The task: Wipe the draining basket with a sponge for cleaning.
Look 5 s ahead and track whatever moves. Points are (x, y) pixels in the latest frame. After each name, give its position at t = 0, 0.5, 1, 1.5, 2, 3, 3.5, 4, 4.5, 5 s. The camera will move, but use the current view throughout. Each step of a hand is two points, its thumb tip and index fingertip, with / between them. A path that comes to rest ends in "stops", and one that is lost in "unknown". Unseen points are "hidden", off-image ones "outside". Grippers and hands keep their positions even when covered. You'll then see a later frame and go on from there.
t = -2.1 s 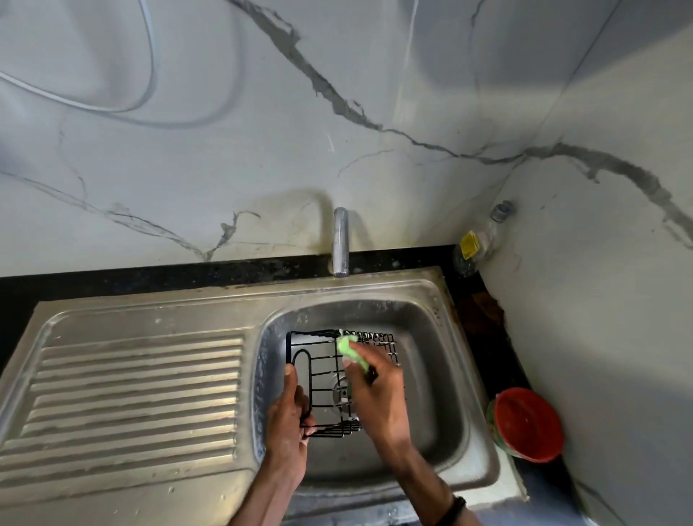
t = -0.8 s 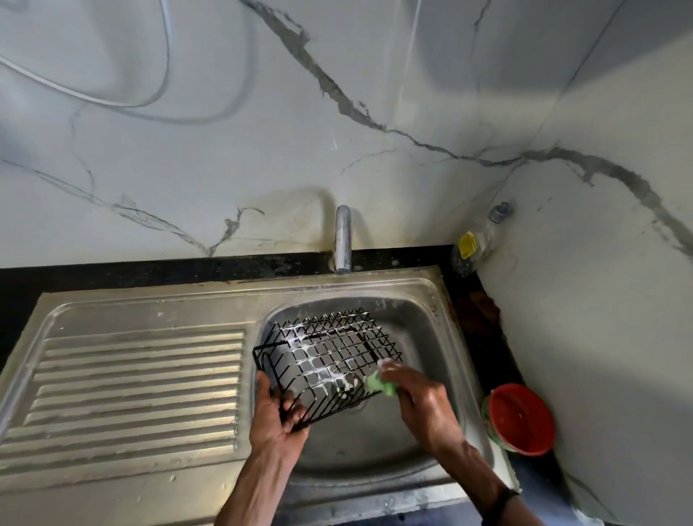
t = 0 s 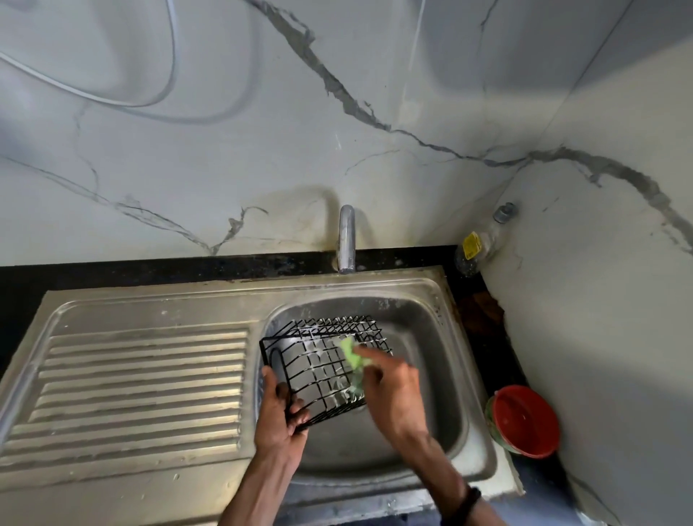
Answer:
black wire draining basket: (325, 367) (324, 364) (338, 377) (337, 361) (335, 384) (331, 414) (343, 407) (341, 351) (339, 353) (331, 358)
green sponge: (352, 356) (358, 332) (339, 316) (352, 379) (335, 355) (326, 352) (352, 321) (331, 374) (374, 387) (378, 375)
left hand: (273, 369)/(285, 397) (283, 359)/(292, 397) (308, 353)/(311, 396) (314, 348)/(310, 392) (305, 336)/(330, 387) (301, 343)/(344, 375) (305, 342)/(357, 370) (273, 343)/(346, 347) (286, 346)/(337, 334) (314, 349)/(334, 332)
right hand: (375, 368)/(353, 348) (364, 346)/(354, 327) (360, 333)/(343, 308) (372, 400)/(350, 381) (360, 378)/(332, 359) (345, 374)/(326, 360) (376, 340)/(354, 318) (348, 395)/(330, 375) (390, 404)/(373, 391) (379, 393)/(371, 375)

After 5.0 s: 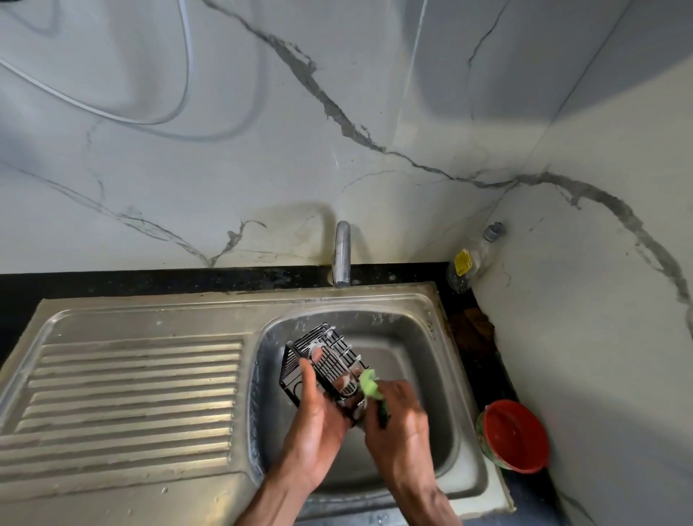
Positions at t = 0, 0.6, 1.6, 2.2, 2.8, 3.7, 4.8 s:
black wire draining basket: (325, 369) (326, 381) (346, 396) (321, 384) (321, 384) (320, 379) (319, 389)
green sponge: (370, 386) (367, 409) (332, 334) (384, 401) (346, 417) (346, 406) (369, 358)
left hand: (309, 358)/(328, 343) (317, 366)/(332, 379) (300, 359)/(348, 370) (279, 359)/(304, 362) (254, 379)/(276, 390) (260, 381)/(278, 363) (270, 389)/(275, 364)
right hand: (371, 404)/(364, 386) (361, 426)/(359, 409) (353, 334)/(341, 321) (397, 410)/(379, 401) (354, 435)/(344, 413) (365, 422)/(346, 407) (350, 405)/(371, 357)

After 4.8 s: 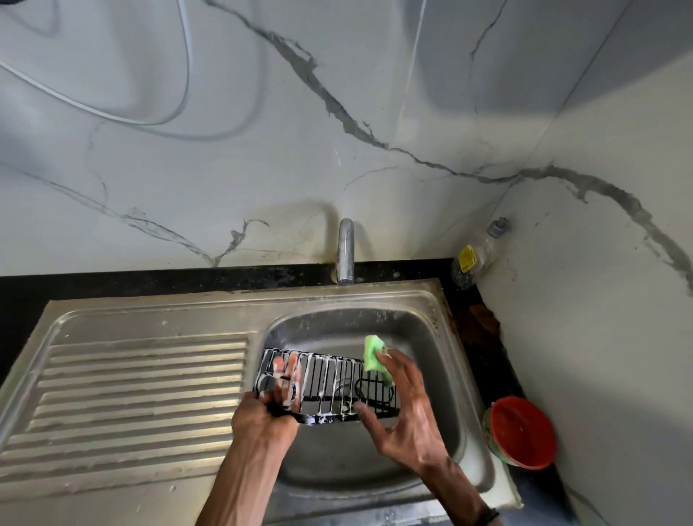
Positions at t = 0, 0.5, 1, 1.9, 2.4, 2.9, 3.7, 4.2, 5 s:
black wire draining basket: (325, 387) (321, 386) (327, 376) (324, 381) (342, 398) (343, 400) (345, 397) (334, 407) (325, 403)
green sponge: (375, 356) (369, 371) (397, 342) (411, 352) (397, 347) (403, 345) (400, 334) (399, 371) (396, 372)
left hand: (277, 388)/(281, 362) (268, 387)/(271, 363) (264, 380)/(276, 373) (253, 365)/(280, 373) (334, 383)/(313, 415) (331, 378)/(307, 406) (325, 372)/(319, 398) (327, 367)/(328, 379) (316, 357)/(306, 395)
right hand: (356, 402)/(377, 355) (372, 385)/(371, 382) (403, 350)/(397, 355) (418, 354)/(411, 351) (391, 347)/(392, 345) (412, 356)/(405, 343) (405, 343)/(400, 333) (406, 380)/(399, 365) (389, 374)/(388, 371)

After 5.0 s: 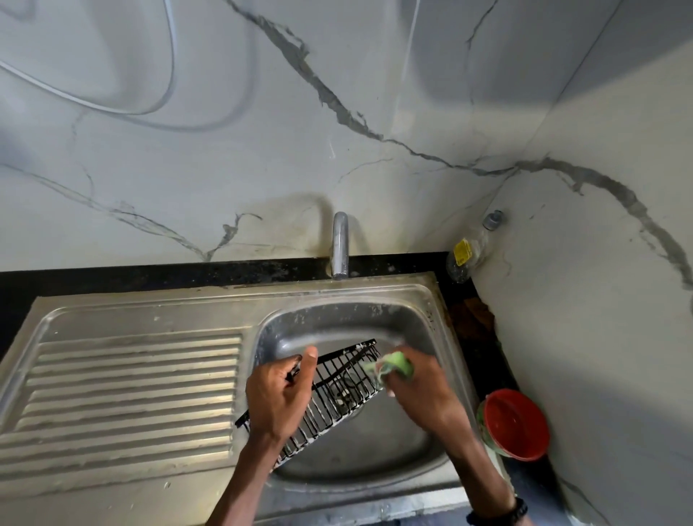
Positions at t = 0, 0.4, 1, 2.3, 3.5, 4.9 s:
black wire draining basket: (319, 399) (323, 395) (320, 402) (324, 407) (328, 397) (340, 401)
green sponge: (391, 367) (352, 373) (337, 364) (336, 360) (397, 349) (386, 384)
left hand: (309, 352)/(300, 391) (289, 349)/(285, 394) (274, 350)/(305, 379) (292, 352)/(305, 389) (270, 340)/(250, 387) (329, 333)/(308, 379)
right hand: (383, 368)/(383, 366) (373, 392)/(343, 378) (330, 378)/(325, 361) (352, 381)/(339, 359) (400, 336)/(392, 333) (392, 352)/(386, 367)

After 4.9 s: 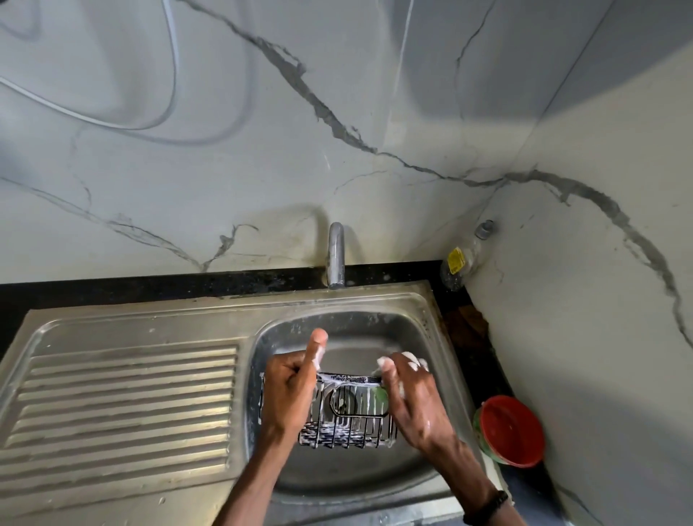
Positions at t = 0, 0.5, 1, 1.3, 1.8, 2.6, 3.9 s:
black wire draining basket: (338, 410) (331, 389) (326, 393) (319, 397) (316, 388) (313, 394) (335, 416)
green sponge: (383, 393) (386, 359) (358, 391) (353, 392) (390, 380) (397, 341) (339, 386)
left hand: (327, 342)/(306, 389) (290, 340)/(283, 391) (312, 342)/(304, 389) (309, 343)/(300, 392) (263, 336)/(272, 338) (239, 346)/(248, 349) (296, 350)/(295, 349)
right hand: (389, 360)/(383, 375) (390, 378)/(393, 353) (365, 413)/(347, 389) (351, 384)/(351, 370) (373, 385)/(373, 384) (392, 337)/(395, 342) (310, 406)/(335, 376)

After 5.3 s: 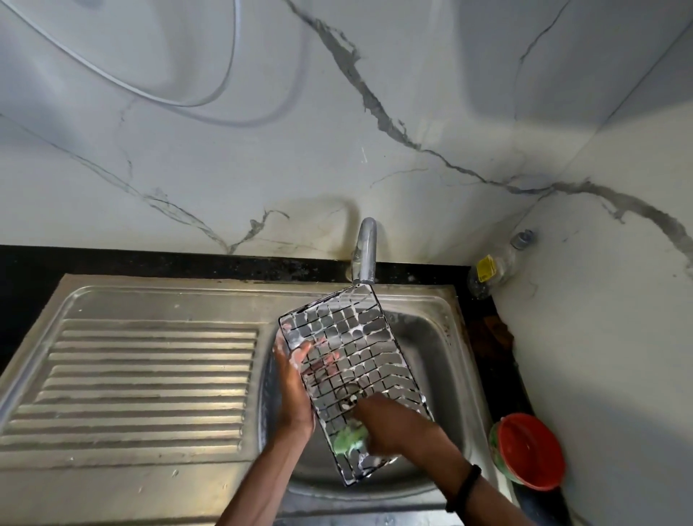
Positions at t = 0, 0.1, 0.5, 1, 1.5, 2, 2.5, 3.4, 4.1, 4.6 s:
black wire draining basket: (353, 380) (352, 378) (350, 363) (357, 369) (349, 373) (350, 389) (344, 376) (337, 373) (354, 390) (355, 392)
green sponge: (350, 438) (354, 424) (347, 422) (354, 415) (330, 451) (352, 355) (401, 338) (358, 340) (360, 325) (366, 346)
left hand: (284, 346)/(304, 334) (289, 339)/(303, 327) (337, 324)/(302, 288) (349, 334)/(314, 293) (330, 325)/(294, 303) (355, 362)/(310, 322) (362, 385)/(300, 330) (359, 379)/(306, 329) (356, 360)/(299, 337) (340, 362)/(298, 344)
right hand: (376, 437)/(357, 414) (377, 413)/(360, 395) (374, 444)/(357, 419) (346, 450)/(343, 449) (324, 427)/(321, 443) (342, 350)/(339, 353) (401, 330)/(394, 325) (374, 347)/(363, 341) (365, 336)/(361, 335) (370, 347)/(364, 346)

